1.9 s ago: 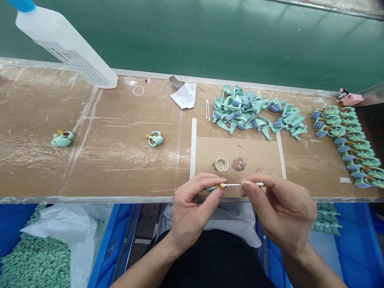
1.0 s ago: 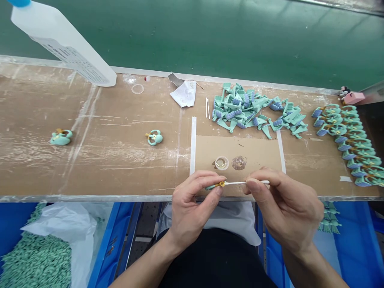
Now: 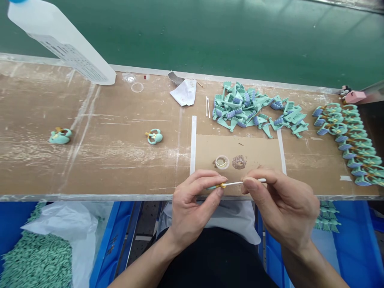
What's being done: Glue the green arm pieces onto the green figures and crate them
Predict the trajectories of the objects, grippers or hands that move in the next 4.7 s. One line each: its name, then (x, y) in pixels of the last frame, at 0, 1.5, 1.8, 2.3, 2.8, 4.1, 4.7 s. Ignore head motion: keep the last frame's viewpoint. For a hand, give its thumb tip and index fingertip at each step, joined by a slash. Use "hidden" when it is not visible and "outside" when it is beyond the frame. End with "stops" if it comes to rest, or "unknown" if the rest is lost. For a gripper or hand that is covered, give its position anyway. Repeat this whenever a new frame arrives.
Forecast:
green ring figure with gold stem: (216, 186) (211, 180) (211, 180) (212, 182) (213, 182) (217, 187) (224, 198)
white cotton swab: (244, 182) (222, 155) stops
green arm piece: hidden (266, 125) (268, 129) (287, 138) (284, 143) (231, 199) (233, 210)
left hand: (222, 188)/(229, 184) (215, 179)/(218, 178) (216, 179)/(218, 178) (217, 180)/(217, 179) (218, 180)/(219, 180) (225, 187)/(234, 182) (227, 196)/(245, 194)
right hand: (247, 180)/(247, 191) (267, 130)/(271, 136) (268, 135)/(272, 139) (288, 140)/(286, 138) (299, 138)/(294, 137) (236, 188)/(235, 196) (241, 194)/(241, 205)

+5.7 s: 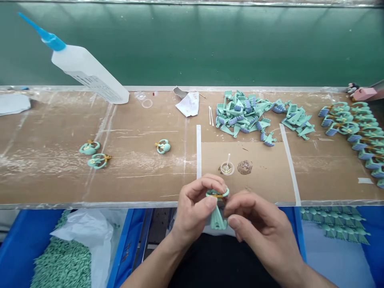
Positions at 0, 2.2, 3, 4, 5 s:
green ring figure with gold stem: (217, 193) (348, 140) stops
green ring figure with gold stem: (163, 146) (163, 146) (191, 169) (205, 182) (213, 189)
white cotton swab: (228, 161) (228, 161) (236, 167) (242, 167) (238, 182)
green arm piece: (217, 218) (334, 143) stops
left hand: (222, 200)/(224, 198) (155, 145)/(154, 141) (196, 173)/(191, 162) (212, 182)/(215, 179) (221, 189)/(225, 182)

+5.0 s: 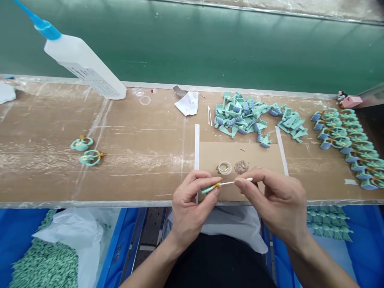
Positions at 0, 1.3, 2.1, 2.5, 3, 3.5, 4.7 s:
green ring figure with gold stem: (211, 188) (215, 190) (214, 189) (215, 190) (215, 190) (217, 191) (219, 196)
white cotton swab: (236, 182) (241, 183) (246, 185) (242, 185) (243, 187) (244, 185) (223, 163)
left hand: (219, 188)/(223, 181) (224, 191)/(228, 190) (222, 190)/(226, 186) (223, 191)/(229, 188) (223, 191)/(229, 188) (224, 192)/(230, 189) (227, 197)/(221, 173)
right hand: (239, 180)/(240, 190) (245, 182)/(244, 192) (250, 183)/(249, 194) (245, 183)/(244, 195) (246, 185)/(245, 195) (246, 181)/(246, 191) (226, 201)/(237, 202)

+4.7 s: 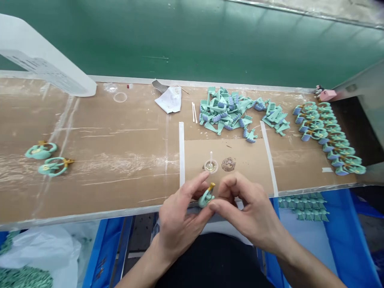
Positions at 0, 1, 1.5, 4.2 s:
green ring figure with gold stem: (206, 197) (180, 188) (180, 192) (181, 221)
green arm piece with blue cuff: (250, 135) hidden hidden (166, 251)
left hand: (216, 197)/(208, 173) (204, 189)/(202, 175) (201, 188)/(204, 179) (186, 203)/(207, 192)

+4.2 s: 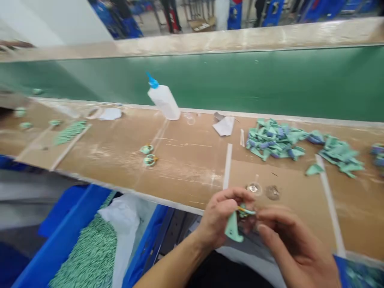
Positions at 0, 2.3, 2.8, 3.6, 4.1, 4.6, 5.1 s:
green ring figure with gold stem: (245, 211) outside outside outside stops
green ring figure with gold stem: (146, 149) hidden hidden (214, 164) (226, 179) (234, 190) (234, 192)
green ring figure with gold stem: (150, 161) hidden hidden hidden (200, 170) stops
white cotton swab: (256, 182) (256, 182) (256, 182) (258, 180) (266, 189) (269, 191) (266, 190)
green arm piece with blue cuff: (233, 227) outside outside outside stops
left hand: (241, 204)/(255, 206) (237, 195)/(234, 177) unknown
right hand: (263, 230)/(261, 224) outside unknown

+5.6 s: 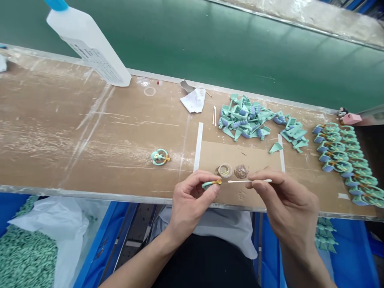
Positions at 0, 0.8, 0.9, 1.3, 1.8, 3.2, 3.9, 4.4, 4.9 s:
green ring figure with gold stem: (211, 184) (214, 188) (214, 189) (218, 188) (219, 190) (218, 190) (220, 192) (223, 190) (223, 190)
white cotton swab: (249, 181) (240, 186) (240, 186) (247, 187) (245, 187) (246, 192) (246, 191) (251, 193) (249, 194)
left hand: (220, 186)/(221, 185) (223, 189)/(225, 188) (222, 189)/(225, 188) (223, 188)/(226, 189) (226, 190)/(228, 191) (225, 191)/(229, 191) (227, 193)/(232, 192) stops
right hand: (251, 181)/(249, 182) (244, 184)/(245, 194) (243, 184)/(243, 193) (251, 184)/(251, 192) (249, 185)/(249, 195) (250, 189)/(250, 200) (250, 189)/(251, 199) (255, 189)/(257, 200) (252, 190)/(255, 201)

